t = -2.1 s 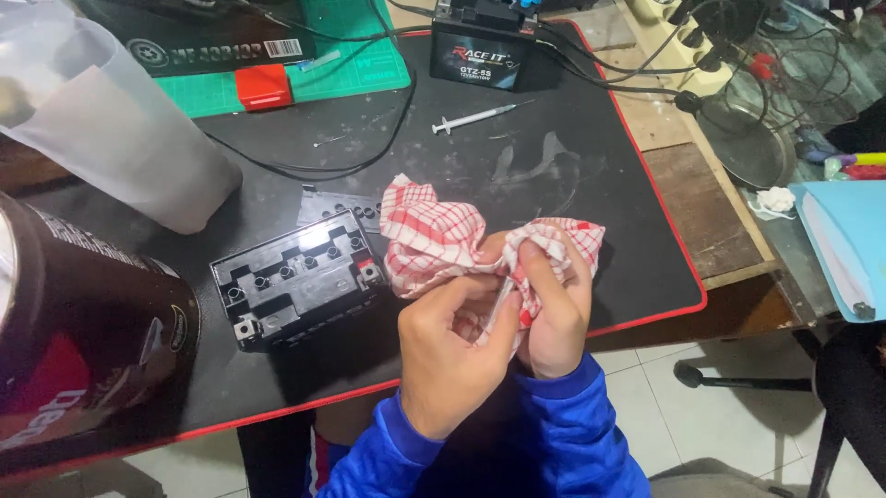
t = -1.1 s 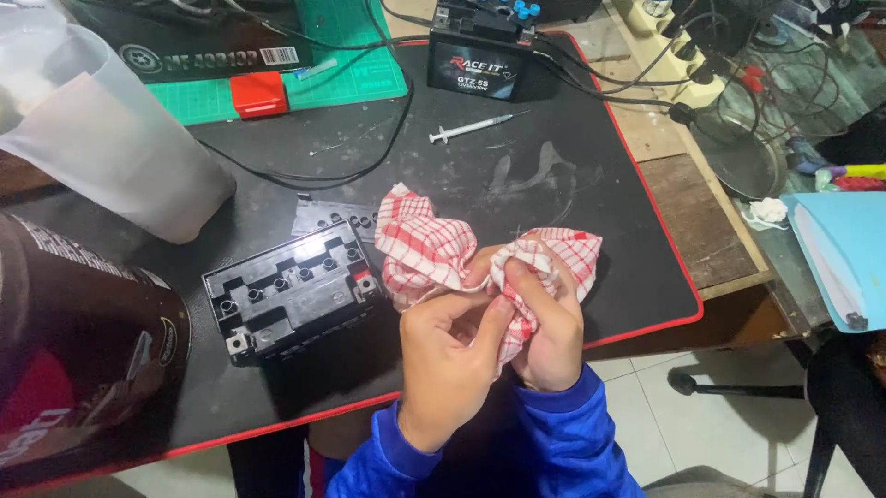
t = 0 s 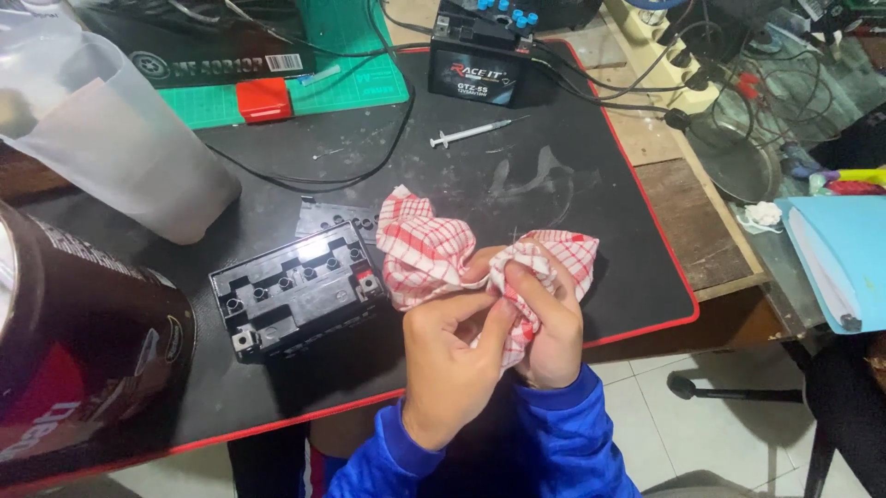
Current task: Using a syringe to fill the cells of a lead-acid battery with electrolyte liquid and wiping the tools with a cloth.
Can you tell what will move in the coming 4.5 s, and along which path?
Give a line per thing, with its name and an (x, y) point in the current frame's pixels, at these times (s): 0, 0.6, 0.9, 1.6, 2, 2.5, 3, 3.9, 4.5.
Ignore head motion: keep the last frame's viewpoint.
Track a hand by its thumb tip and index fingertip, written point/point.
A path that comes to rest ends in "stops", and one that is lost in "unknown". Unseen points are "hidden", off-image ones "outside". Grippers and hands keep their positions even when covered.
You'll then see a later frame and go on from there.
red and white checkered cloth: (473, 257) (473, 257) (475, 260) (477, 259) (479, 257) (476, 257) (476, 259) (711, 156) (610, 149)
syringe with blue needle hub: (494, 293) (501, 303) (507, 302) (508, 302) (509, 306) (504, 300) (506, 301) (451, 330) (423, 378)
left hand: (509, 302)/(504, 336) (510, 310)/(505, 311) (510, 311)/(511, 328) (515, 307)/(511, 326) (512, 318)/(506, 309) (505, 309)/(506, 307) (506, 309)/(510, 315) (456, 349)/(457, 326) (431, 399)/(425, 375)
right hand: (509, 268)/(480, 275) (523, 256)/(502, 267) (520, 263)/(490, 272) (527, 260)/(489, 273) (535, 255)/(503, 268) (534, 252)/(493, 266) (534, 257)/(490, 266) (850, 141)/(764, 95) (441, 351)/(421, 356)

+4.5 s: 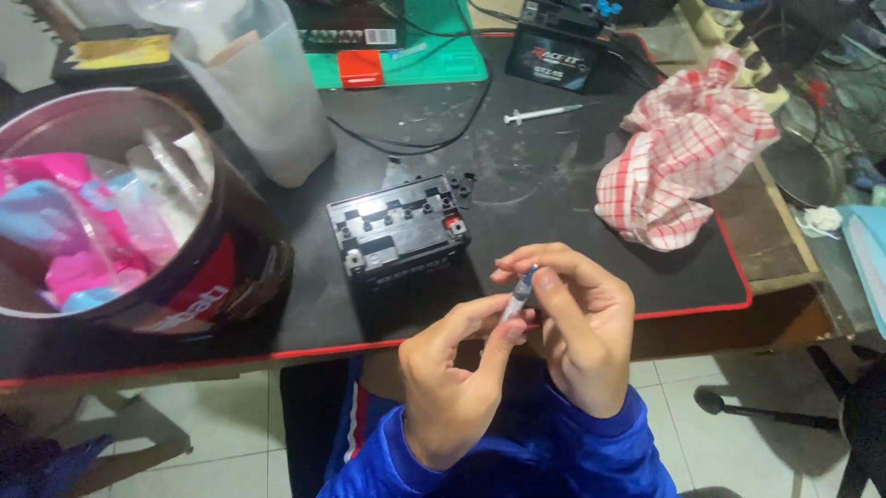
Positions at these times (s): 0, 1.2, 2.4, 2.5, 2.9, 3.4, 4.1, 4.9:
syringe with blue needle hub: (516, 300) (462, 351) (540, 127) (504, 108) (398, 125) (390, 142) (384, 153) (374, 162)
left hand: (521, 320)/(516, 300) (478, 445)/(479, 430) (360, 303)/(315, 261) (358, 292)/(317, 255) (349, 263)/(299, 221) (310, 239)/(289, 195) (318, 200)/(342, 126) (336, 140)/(352, 117)
right hand: (537, 277)/(517, 282) (490, 285)/(465, 277) (515, 164)/(543, 102) (470, 145)/(492, 101) (382, 157)/(379, 120) (378, 170)/(375, 139) (383, 195)/(375, 158) (377, 186)/(372, 177)

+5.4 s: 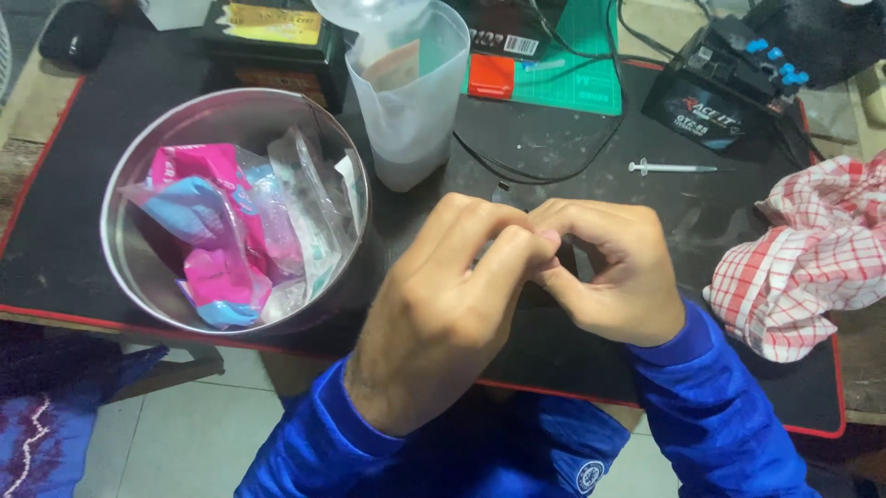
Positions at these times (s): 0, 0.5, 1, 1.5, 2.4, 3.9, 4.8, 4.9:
syringe with blue needle hub: (540, 250) (543, 248) (546, 245) (553, 246) (541, 238) hidden (622, 163) (667, 109)
left hand: (539, 241)/(535, 252) (522, 237)/(543, 230) (531, 224)/(525, 236) (534, 188)/(544, 207) (534, 236)/(578, 201) (551, 209)/(583, 205) (176, 363)/(119, 365) (162, 333)/(78, 314)
right hand: (518, 250)/(533, 262) (540, 271)/(506, 246) (545, 248)/(481, 201) (548, 245)/(503, 236) (545, 247)/(508, 246) (537, 253)/(487, 261) (590, 198)/(559, 200) (629, 162)/(601, 166)

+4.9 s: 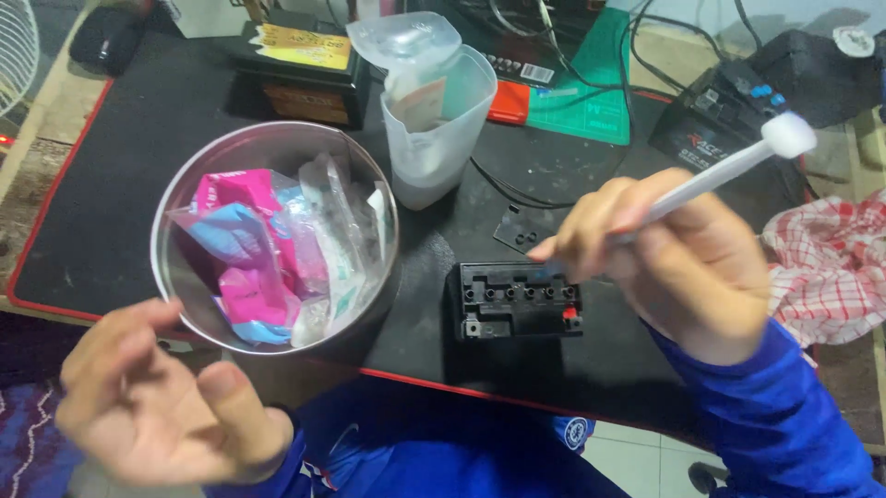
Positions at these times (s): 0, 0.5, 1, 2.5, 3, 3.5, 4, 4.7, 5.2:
syringe with blue needle hub: (678, 196) (438, 206) (205, 215) (246, 285) (267, 276) (308, 288) (326, 294) (308, 300) (317, 304)
left hand: (214, 361)/(141, 341) (169, 314)/(184, 206) (174, 354)/(157, 226) (312, 273)/(289, 260) (282, 270)/(288, 243) (314, 275)/(297, 265) (300, 275)/(301, 267) (273, 281)/(302, 275) (282, 298)/(305, 277)
right hand: (642, 236)/(618, 238) (456, 229)/(538, 229) (105, 209)/(292, 254) (101, 346)/(285, 367) (254, 329)/(309, 362) (382, 327)/(365, 324) (343, 296)/(348, 297) (332, 335)/(327, 331) (341, 307)/(343, 306)

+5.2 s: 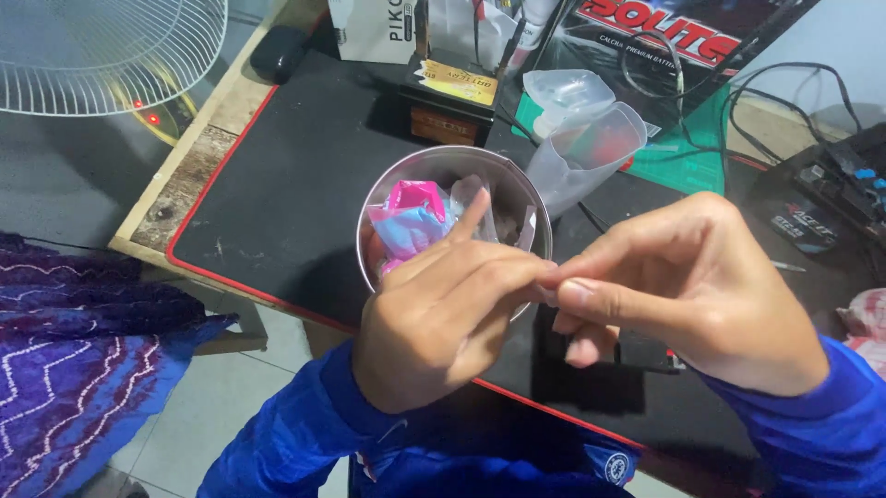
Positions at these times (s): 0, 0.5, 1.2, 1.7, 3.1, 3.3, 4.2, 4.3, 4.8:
syringe with blue needle hub: (548, 293) (553, 290) (546, 294) (564, 303) (781, 330) (785, 332) (746, 317) (746, 316) (724, 311)
left hand: (529, 284)/(552, 270) (528, 283)/(550, 275) (522, 281)/(549, 276) (536, 288)/(552, 278) (746, 327)/(765, 315) (748, 327)/(769, 317) (711, 316)/(725, 305) (712, 317)/(725, 305) (686, 311)/(700, 301)
right hand: (568, 299)/(553, 300) (579, 319)/(567, 322) (578, 327)/(562, 320) (585, 331)/(566, 318) (769, 327)/(779, 317) (772, 328)/(781, 317) (738, 316)/(744, 304) (736, 315)/(744, 303) (730, 313)/(727, 297)

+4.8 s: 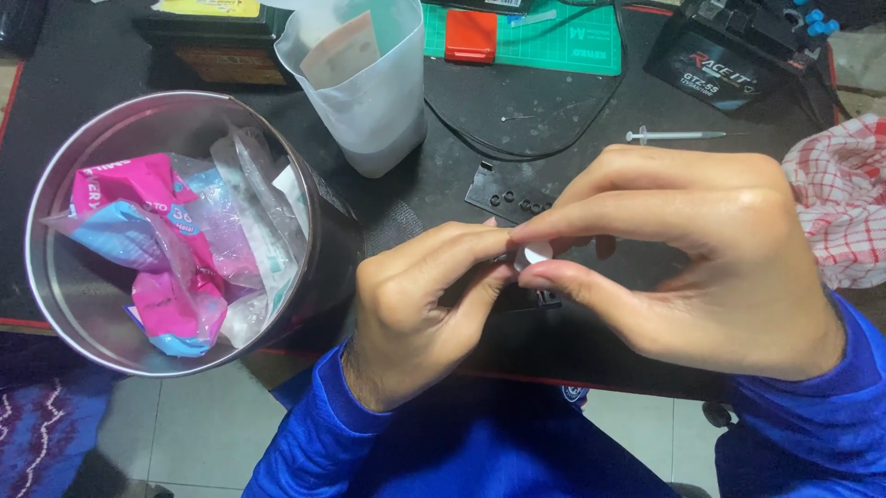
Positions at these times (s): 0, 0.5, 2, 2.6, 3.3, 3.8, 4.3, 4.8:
syringe with blue needle hub: (532, 255) (513, 260) (532, 263) (535, 264) (546, 256) (544, 278) (549, 257) (548, 262)
left hand: (506, 256)/(514, 242) (507, 269)/(517, 243) (505, 257)/(516, 256) (500, 279)/(506, 277) (529, 282)/(529, 284) (514, 308)/(523, 293) (500, 299)/(524, 288) (498, 308)/(529, 290)
right hand: (519, 265)/(517, 241) (517, 277)/(512, 246) (593, 247)/(581, 252) (585, 262)/(587, 232) (567, 259)/(580, 236) (544, 275)/(542, 281) (536, 257)/(551, 277) (542, 268)/(544, 270)

